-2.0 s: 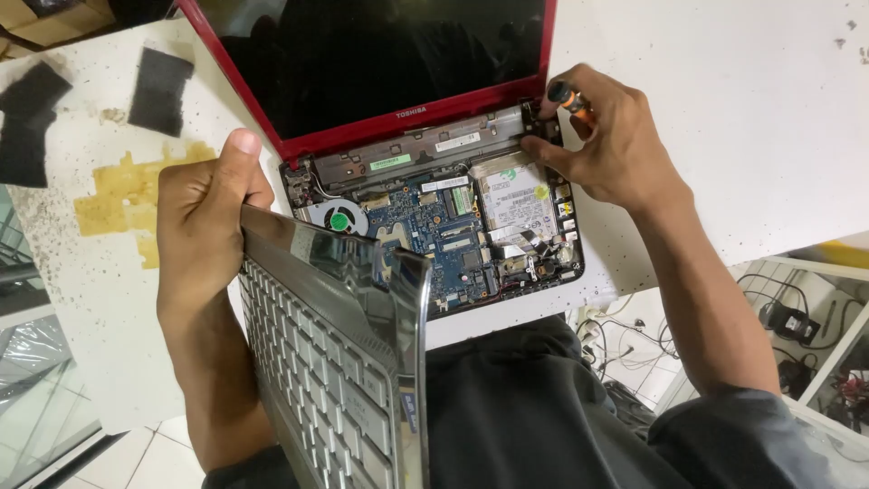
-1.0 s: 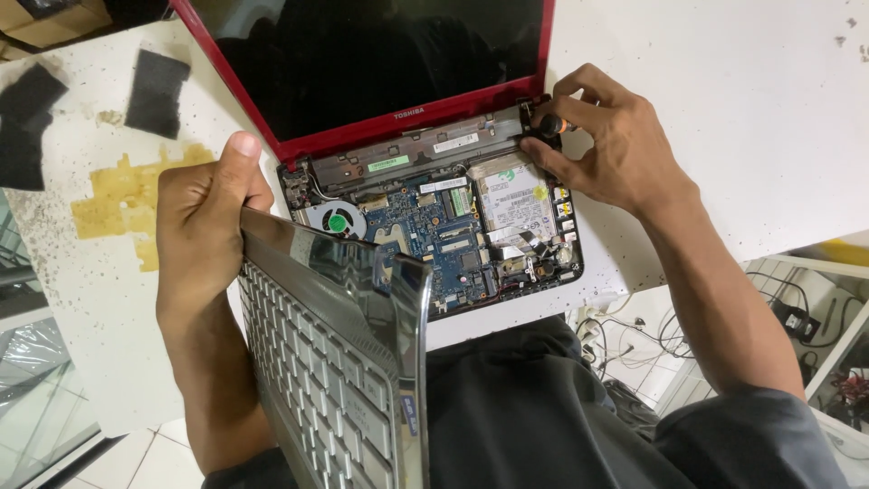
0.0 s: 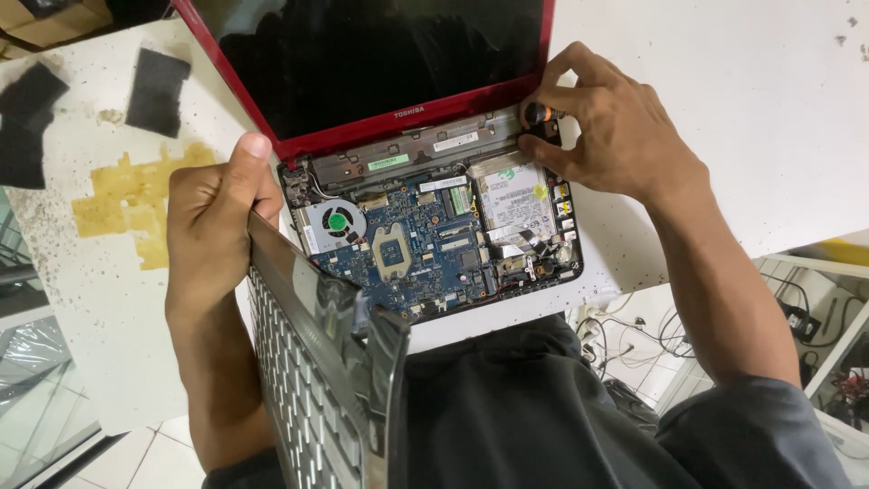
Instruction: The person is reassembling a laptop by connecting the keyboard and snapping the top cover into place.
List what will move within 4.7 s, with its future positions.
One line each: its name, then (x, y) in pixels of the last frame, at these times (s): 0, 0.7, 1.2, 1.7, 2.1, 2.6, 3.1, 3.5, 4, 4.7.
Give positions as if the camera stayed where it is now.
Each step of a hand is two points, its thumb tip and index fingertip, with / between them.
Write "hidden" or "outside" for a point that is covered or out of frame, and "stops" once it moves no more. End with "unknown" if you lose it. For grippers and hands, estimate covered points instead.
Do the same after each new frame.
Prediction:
silver keyboard top cover: (326, 374) (331, 360) (497, 238) (478, 237) (472, 242) (464, 244) (463, 245) (462, 246) (461, 238) (461, 237)
orange and black screwdriver: (549, 114) (612, 69) (695, 80) (696, 96) stops
left hand: (258, 138)/(262, 233) (246, 134)/(244, 228) (335, 68)/(318, 178) (389, 92)/(364, 177) (400, 113)/(377, 169) (418, 126)/(381, 147) (437, 145)/(398, 144) (468, 163)/(446, 150) (465, 151)/(450, 148) (458, 147)/(448, 152)
right hand: (526, 150)/(535, 115) (580, 75)/(583, 74) (711, 99)/(716, 75) (683, 170)/(654, 152) (599, 192)/(608, 166) (587, 192)/(595, 174) (569, 133)/(599, 154) (582, 127)/(581, 124) (583, 169)/(603, 177) (584, 139)/(585, 153)

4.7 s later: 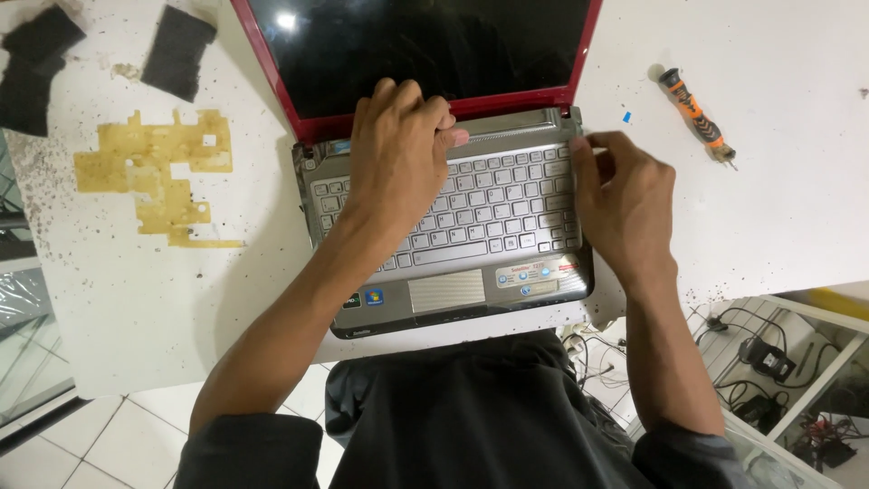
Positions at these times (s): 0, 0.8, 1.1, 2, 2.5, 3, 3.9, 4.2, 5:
silver keyboard top cover: (448, 221) (445, 226) (444, 230) (441, 242) (437, 244) (432, 256) (441, 243) (446, 237) (445, 231)
red Toshiba laptop: (437, 103) (432, 109) (431, 111) (430, 122) (427, 128) (424, 140) (426, 122) (437, 120) (430, 110)
left hand: (456, 133)/(445, 137) (463, 142)/(443, 131) (306, 142)/(246, 121) (320, 182)/(319, 173) (348, 195)/(330, 179) (338, 205)/(316, 194) (286, 181)/(320, 190) (297, 172)/(321, 201) (277, 169)/(305, 214)
right hand: (578, 138)/(578, 153) (574, 100)/(574, 147) (584, 107)/(580, 151) (580, 115)/(546, 126) (586, 123)/(541, 120) (553, 136)/(525, 171) (544, 141)/(525, 165) (582, 120)/(557, 164) (607, 156)/(575, 199)

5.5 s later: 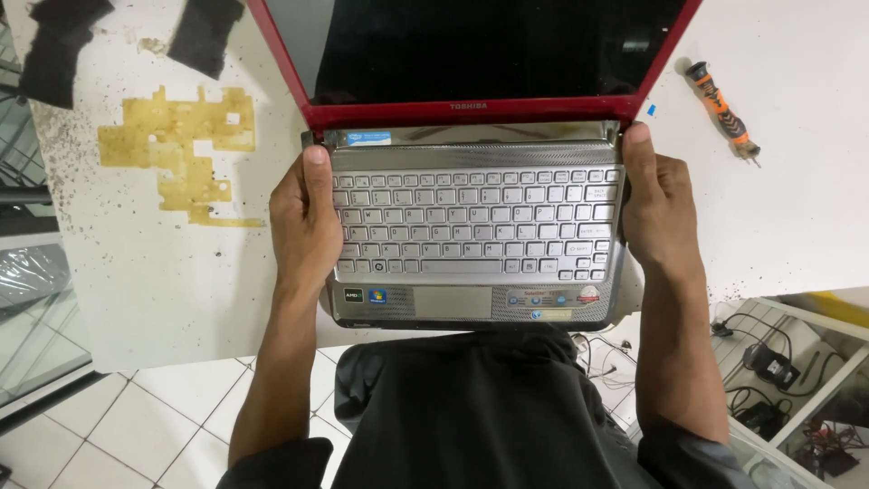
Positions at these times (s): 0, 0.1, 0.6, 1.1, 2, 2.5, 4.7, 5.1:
silver keyboard top cover: (472, 225) (475, 226) (486, 225) (489, 216) (492, 229) (494, 227) (555, 111) (564, 124)
red Toshiba laptop: (468, 105) (469, 104) (478, 103) (485, 99) (490, 121) (491, 128) (508, 149) (515, 146)
left hand: (315, 152)/(336, 190) (331, 154)/(343, 192) (380, 162)/(374, 175) (336, 142)/(337, 204) (347, 137)/(335, 206) (509, 351)/(520, 297) (307, 171)/(320, 162) (296, 157)/(292, 94)
right hand: (635, 123)/(614, 206) (637, 123)/(627, 207) (597, 118)/(627, 181) (648, 150)/(643, 209) (634, 282)/(613, 303) (653, 283)/(634, 313) unknown

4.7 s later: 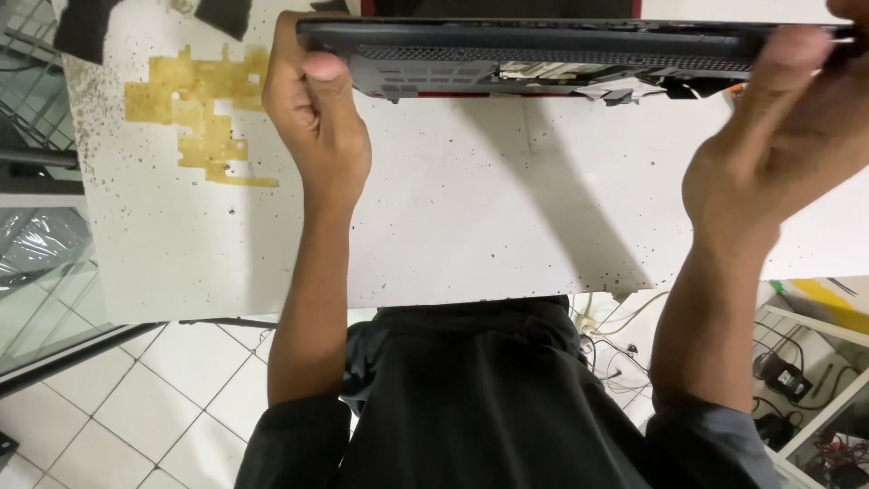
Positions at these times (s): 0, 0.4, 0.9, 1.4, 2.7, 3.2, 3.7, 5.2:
silver keyboard top cover: (563, 23) (572, 39) (541, 95) (532, 89) (493, 159) stops
red Toshiba laptop: (516, 65) (523, 62) (527, 50) (504, 41) (497, 65) (498, 64) (501, 56) (500, 54)
left hand: (322, 65)/(334, 81) (312, 65)/(311, 17) (420, 160)/(377, 112) (419, 177)/(384, 133) (438, 272)/(461, 147) (434, 267)/(460, 147) (434, 262)/(466, 152) (451, 274)/(458, 147)

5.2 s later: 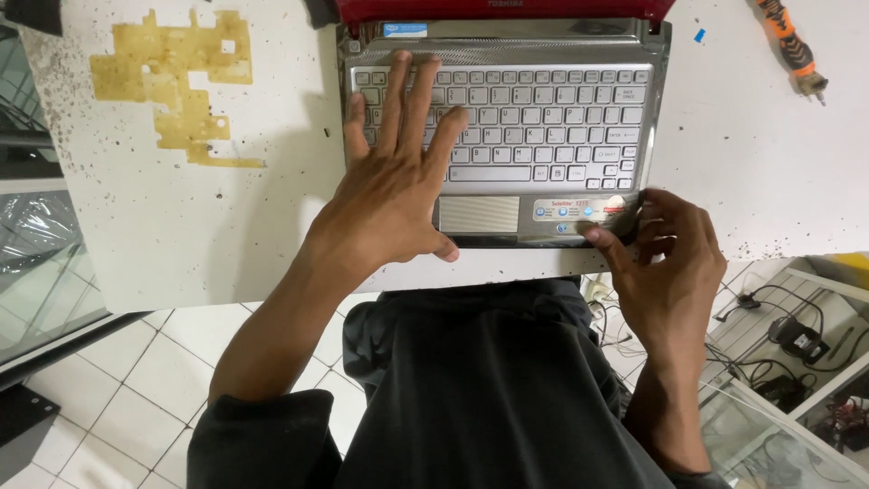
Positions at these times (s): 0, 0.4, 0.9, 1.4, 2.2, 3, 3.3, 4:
silver keyboard top cover: (497, 133) (499, 133) (495, 130) (514, 149) (516, 151) (511, 147) stops
red Toshiba laptop: (504, 7) (506, 10) (481, 14) (512, 22) (514, 26) (525, 29) (511, 31) (511, 32)
left hand: (453, 263)/(457, 122) (485, 263)/(465, 115) (500, 258)/(470, 110) (528, 282)/(485, 147) (570, 254)/(563, 151) (727, 273)/(643, 243) (695, 231)/(638, 217) (729, 218)/(647, 229)
right hand: (585, 229)/(646, 193) (555, 246)/(652, 153) (516, 247)/(627, 126) (572, 249)/(628, 199) (595, 252)/(573, 241) (646, 258)/(576, 278) (626, 263)/(592, 242) (639, 257)/(580, 250)

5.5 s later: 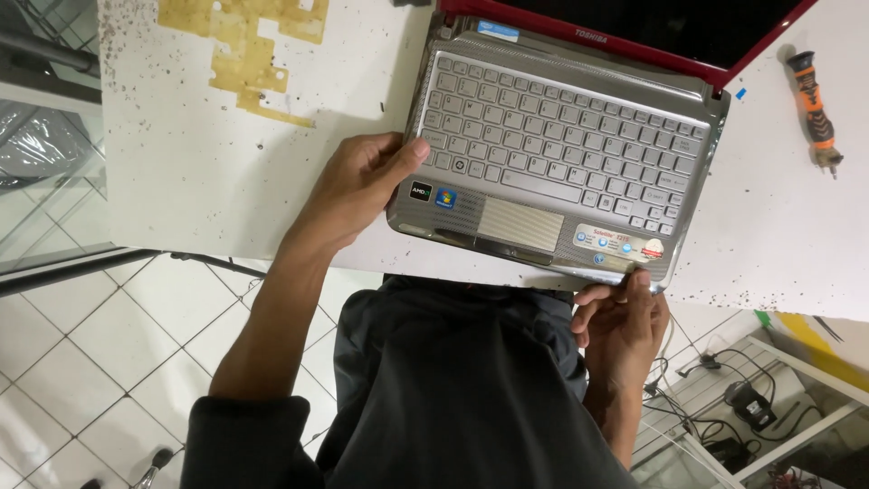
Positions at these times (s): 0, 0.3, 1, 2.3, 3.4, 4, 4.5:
silver keyboard top cover: (554, 152) (555, 155) (558, 151) (584, 189) (601, 159) (590, 142) (574, 139)
red Toshiba laptop: (591, 35) (592, 38) (598, 35) (622, 73) (648, 32) (629, 8) (605, 8)
left hand: (424, 142)/(414, 184) (423, 137)/(413, 187) (433, 16)/(434, 82) (450, 78)/(435, 81) (545, 48)/(502, 7) (539, 16)/outside (527, 8)/outside
right hand: (645, 280)/(623, 295) (643, 280)/(621, 296) (638, 277)/(616, 318) (715, 252)/(690, 275) (818, 85)/(787, 131) (806, 63)/(757, 98) (762, 60)/(732, 95)

